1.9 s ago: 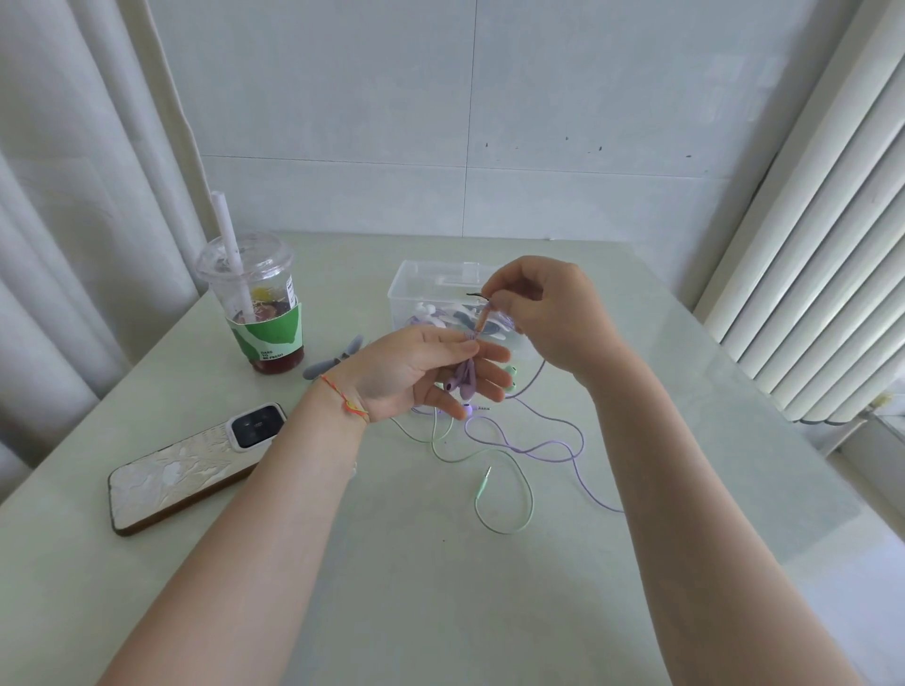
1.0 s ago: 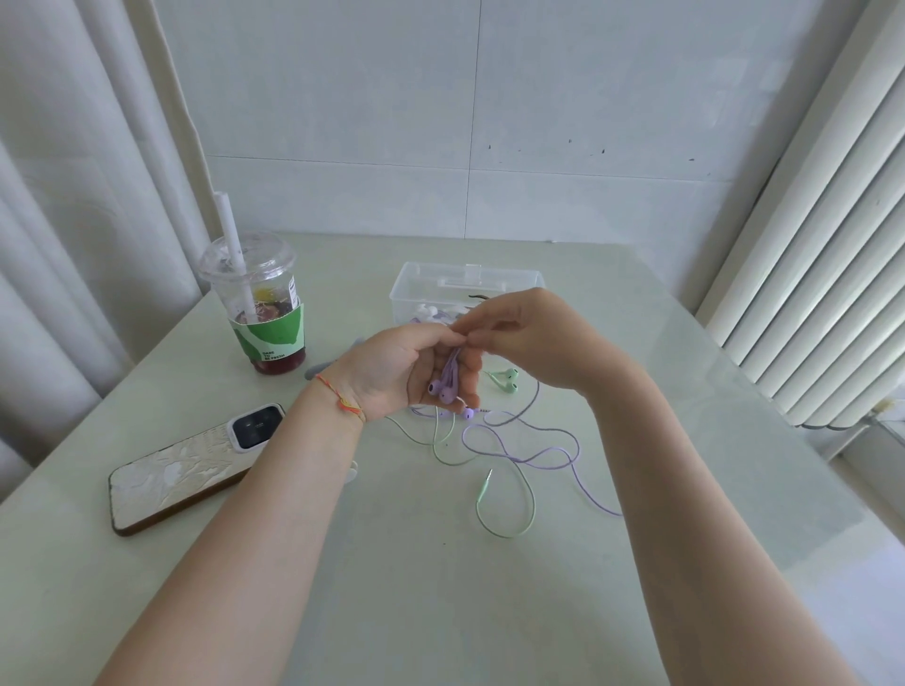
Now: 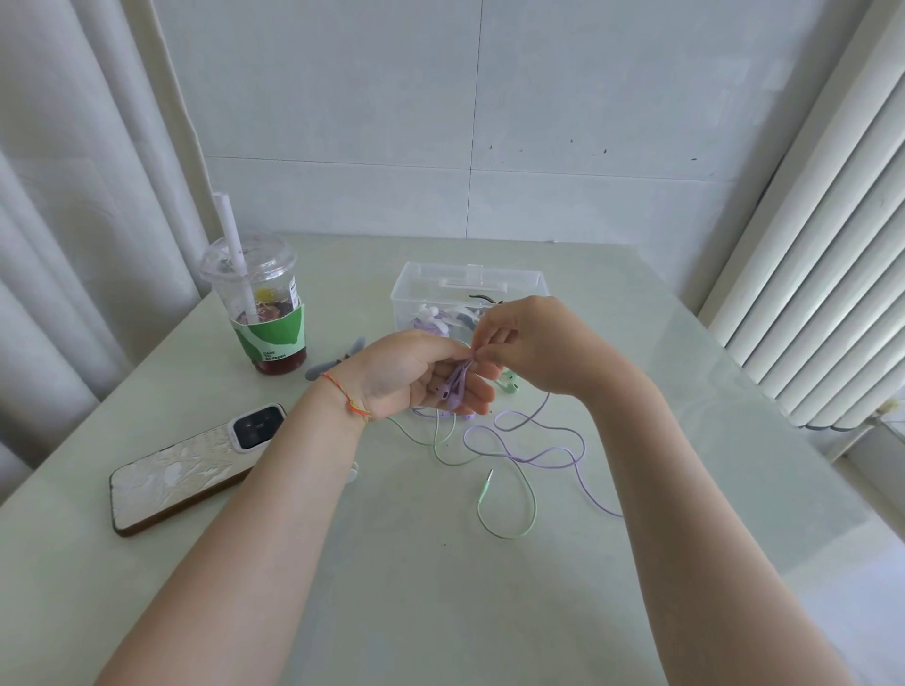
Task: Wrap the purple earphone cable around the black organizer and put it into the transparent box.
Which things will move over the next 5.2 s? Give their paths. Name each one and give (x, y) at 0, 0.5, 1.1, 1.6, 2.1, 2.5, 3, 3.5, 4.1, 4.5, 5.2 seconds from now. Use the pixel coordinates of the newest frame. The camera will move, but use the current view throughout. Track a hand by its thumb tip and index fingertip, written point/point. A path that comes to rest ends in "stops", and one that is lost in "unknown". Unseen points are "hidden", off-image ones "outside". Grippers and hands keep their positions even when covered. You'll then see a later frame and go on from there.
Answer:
purple earphone cable: (454, 385) (452, 368) (452, 361) (464, 369) (464, 369) (449, 309) (440, 326) (459, 359) (447, 315) (463, 360) (447, 312)
left hand: (475, 358)/(494, 381) (469, 337)/(474, 360) (468, 340)/(474, 342) (481, 351)/(491, 361) (469, 346)/(496, 353) (439, 277)/(465, 275) (445, 325)/(458, 321) (475, 329)/(488, 348) (438, 291)/(455, 292) (473, 328)/(486, 354) (440, 289)/(459, 283)
right hand: (484, 353)/(477, 357) (484, 343)/(478, 349) (486, 326)/(478, 327) (482, 325)/(474, 331) (479, 327)/(469, 331) (461, 324)/(462, 351) (456, 341)/(460, 358) (483, 301)/(484, 315) (453, 357)/(456, 376) (488, 326)/(486, 340) (471, 365)/(456, 382)

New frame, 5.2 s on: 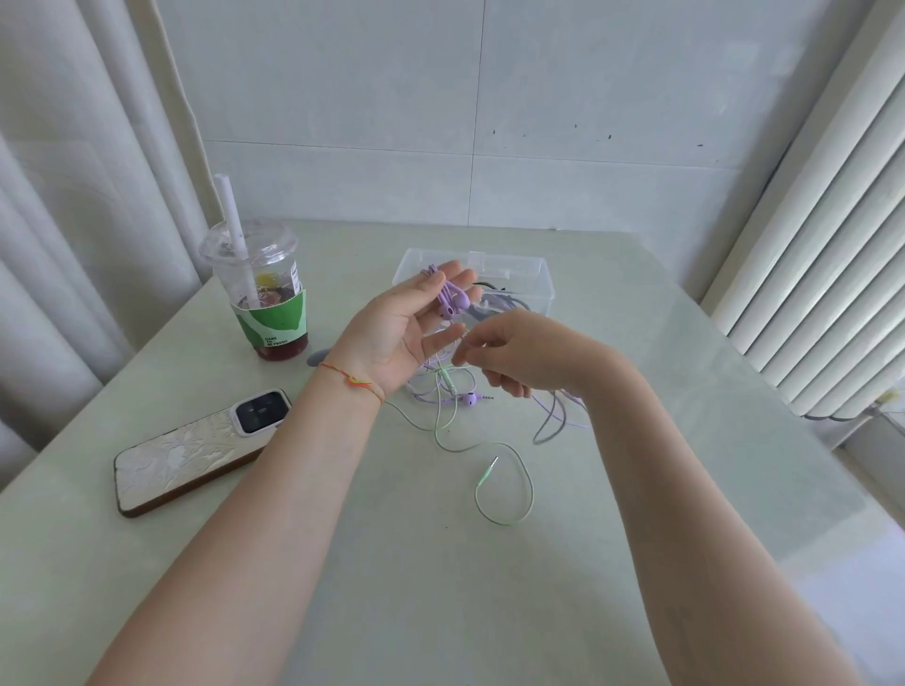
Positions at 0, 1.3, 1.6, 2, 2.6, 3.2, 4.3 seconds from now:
purple earphone cable: (450, 297) (466, 335) (395, 314) (446, 338) (444, 301) (447, 307) (427, 286)
left hand: (443, 275)/(462, 268) (473, 297)/(492, 314) (398, 292)/(402, 293) (458, 310)/(466, 322) (437, 270)/(461, 270) (450, 292)/(464, 288) (418, 260)/(442, 254)
right hand: (474, 351)/(459, 368) (500, 292)/(499, 294) (518, 300)/(518, 301) (525, 308)/(489, 291) (473, 320)/(460, 333) (457, 356)/(448, 369) (495, 342)/(484, 358)

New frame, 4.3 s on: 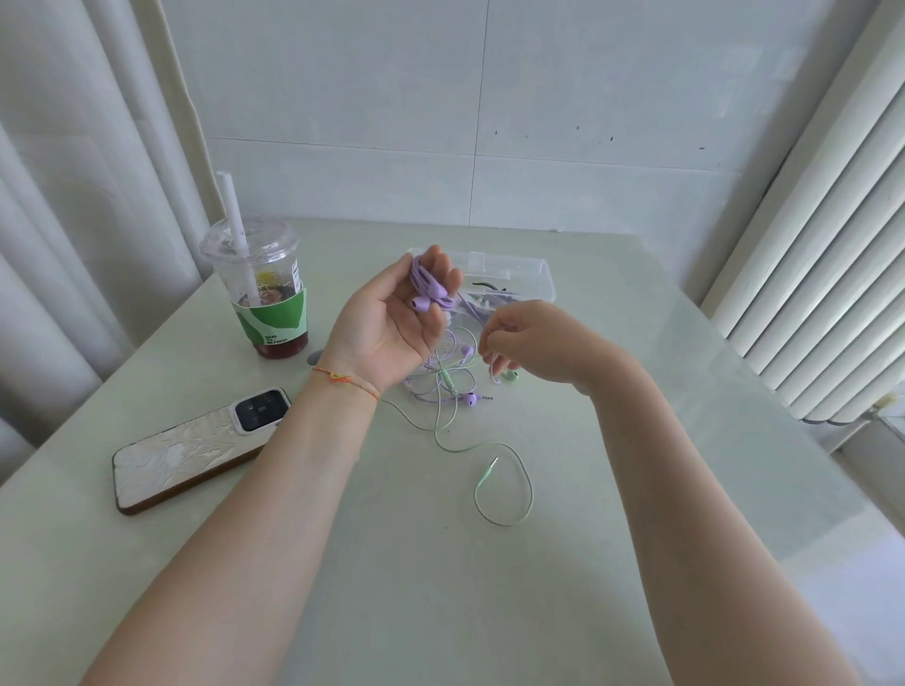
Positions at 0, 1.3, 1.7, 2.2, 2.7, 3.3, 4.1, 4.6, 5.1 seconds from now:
purple earphone cable: (428, 286) (472, 349) (451, 299) (453, 299) (446, 300) (451, 291) (457, 320) (453, 323) (457, 331)
left hand: (420, 259)/(445, 253) (487, 301)/(502, 347) (442, 264)/(474, 271) (448, 273)/(471, 268) (444, 278)/(462, 280) (467, 288)/(482, 293) (456, 298)/(461, 317) (454, 299)/(457, 316) (457, 319)/(464, 325)
right hand: (496, 343)/(485, 358) (509, 285)/(496, 295) (482, 302)/(471, 318) (473, 317)/(478, 338) (456, 306)/(470, 325) (466, 306)/(477, 294) (464, 315)/(462, 335) (465, 317)/(460, 329) (473, 319)/(475, 337)

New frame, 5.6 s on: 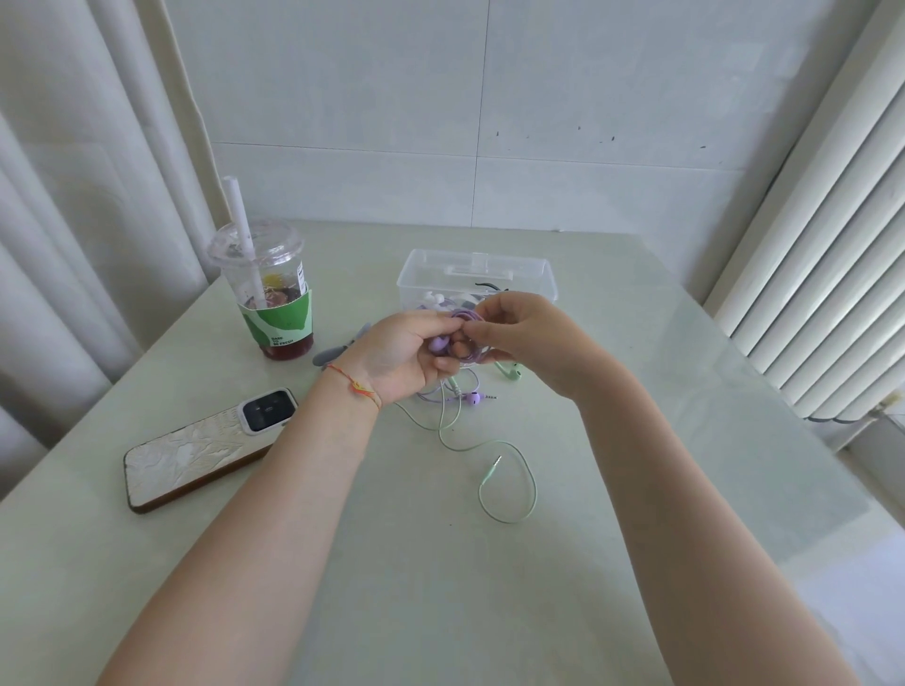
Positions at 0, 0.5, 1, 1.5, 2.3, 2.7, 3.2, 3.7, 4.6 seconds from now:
purple earphone cable: (458, 334) (467, 325) (468, 318) (424, 333) (339, 329) (351, 333) (369, 344) (353, 320) (435, 283)
black cable organizer: (321, 395) (321, 395) (321, 395) (321, 395) (321, 395) (343, 396) (376, 410) (382, 368) (453, 336)
white cable organizer: (281, 466) (281, 466) (281, 466) (281, 466) (281, 466) (337, 447) (394, 447) stops
left hand: (461, 327)/(466, 333) (468, 317)/(470, 340) (468, 306)/(458, 331) (416, 310)/(413, 340) (315, 312)/(332, 341) (331, 327)/(340, 347) (349, 337)/(364, 359) (342, 315)/(346, 333) (425, 282)/(423, 303)
right hand: (465, 328)/(468, 331) (479, 321)/(478, 338) (485, 303)/(488, 328) (436, 319)/(444, 340) (386, 418)/(388, 421) (348, 447)/(347, 428) (383, 377)/(410, 380) (382, 373)/(387, 368) (425, 362)/(451, 340)

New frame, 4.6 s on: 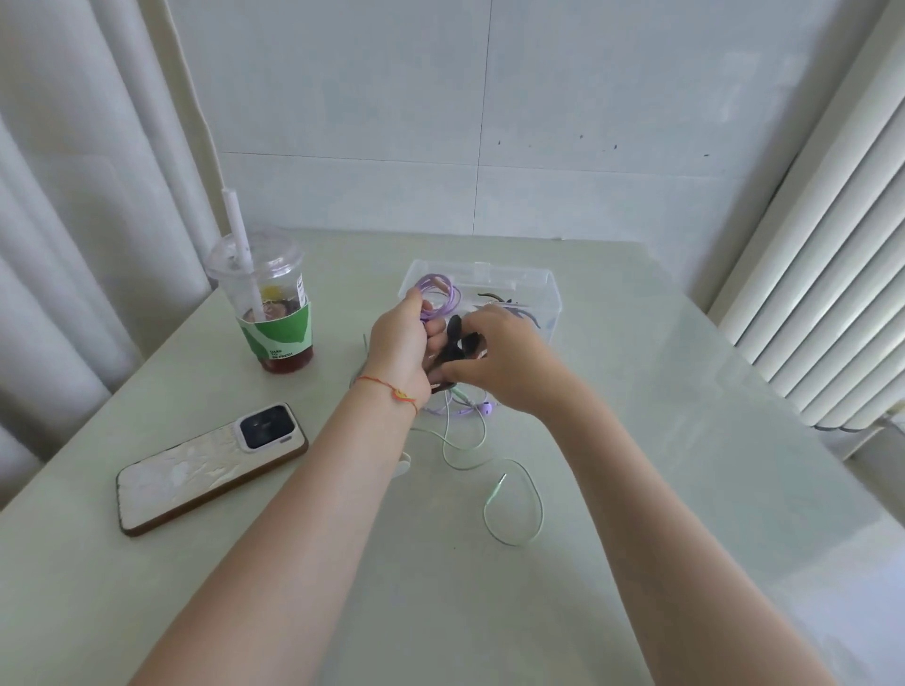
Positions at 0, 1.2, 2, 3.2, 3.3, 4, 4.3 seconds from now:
purple earphone cable: (437, 296) (458, 292) (460, 309) (461, 323) (459, 323) (465, 312) (459, 316)
black cable organizer: (455, 349) (484, 328) (483, 322) (481, 340) (481, 340) (481, 328) (476, 331)
left hand: (427, 294)/(425, 316) (440, 282)/(447, 310) (465, 296)/(461, 318) (456, 318)/(460, 337) (456, 319)/(456, 335) (469, 294)/(480, 318) (465, 300)/(471, 324)
right hand: (427, 377)/(454, 354) (475, 322)/(465, 317) (460, 321)/(461, 313) (468, 340)/(454, 304) (462, 341)/(452, 306) (470, 322)/(464, 297) (468, 327)/(456, 304)

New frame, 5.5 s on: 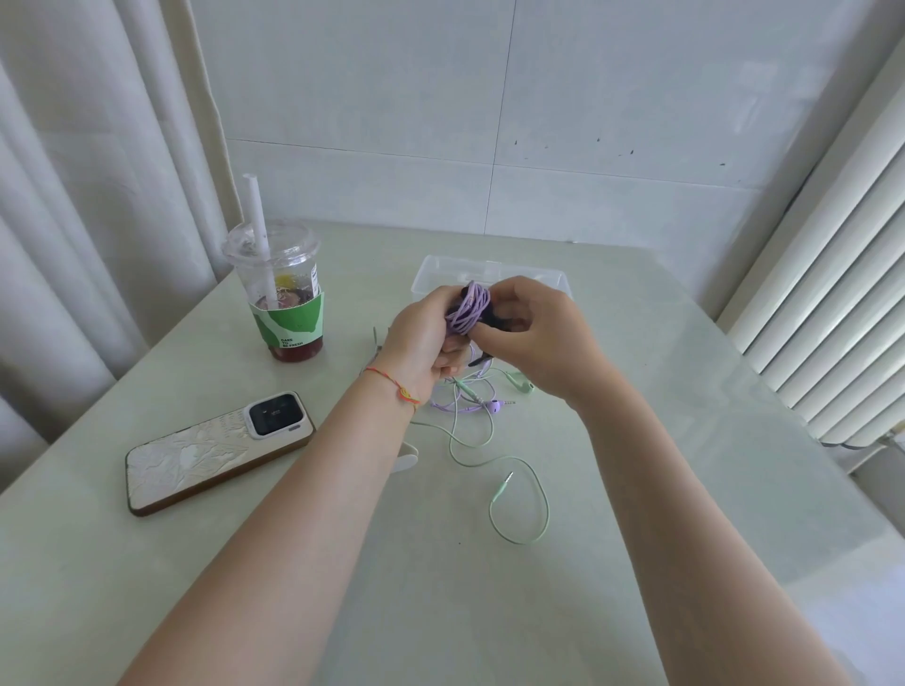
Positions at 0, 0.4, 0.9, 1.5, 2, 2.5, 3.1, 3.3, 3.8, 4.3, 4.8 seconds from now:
purple earphone cable: (468, 308) (467, 308) (474, 308) (473, 316) (471, 319) (466, 321) (466, 295) (475, 290) (470, 306) (476, 314) (480, 305)
black cable organizer: (486, 321) (485, 323) (490, 321) (478, 325) (475, 326) (474, 319) (469, 298) (468, 296) (471, 297) (476, 290) (479, 295)
left hand: (471, 296)/(472, 318) (459, 288)/(464, 321) (489, 275)/(462, 318) (496, 293)/(469, 328) (502, 298)/(481, 327) (494, 300)/(474, 319) (468, 262)/(481, 301) (442, 239)/(478, 304) (454, 277)/(471, 296) (459, 274)/(472, 302) (453, 277)/(462, 303)
right hand: (470, 328)/(478, 308) (471, 331)/(479, 313) (473, 320)/(475, 305) (472, 329)/(458, 287) (466, 326)/(470, 293) (469, 326)/(471, 293) (449, 304)/(455, 269) (458, 292)/(457, 272) (480, 284)/(470, 276) (487, 295)/(473, 271) (480, 315)/(464, 316)

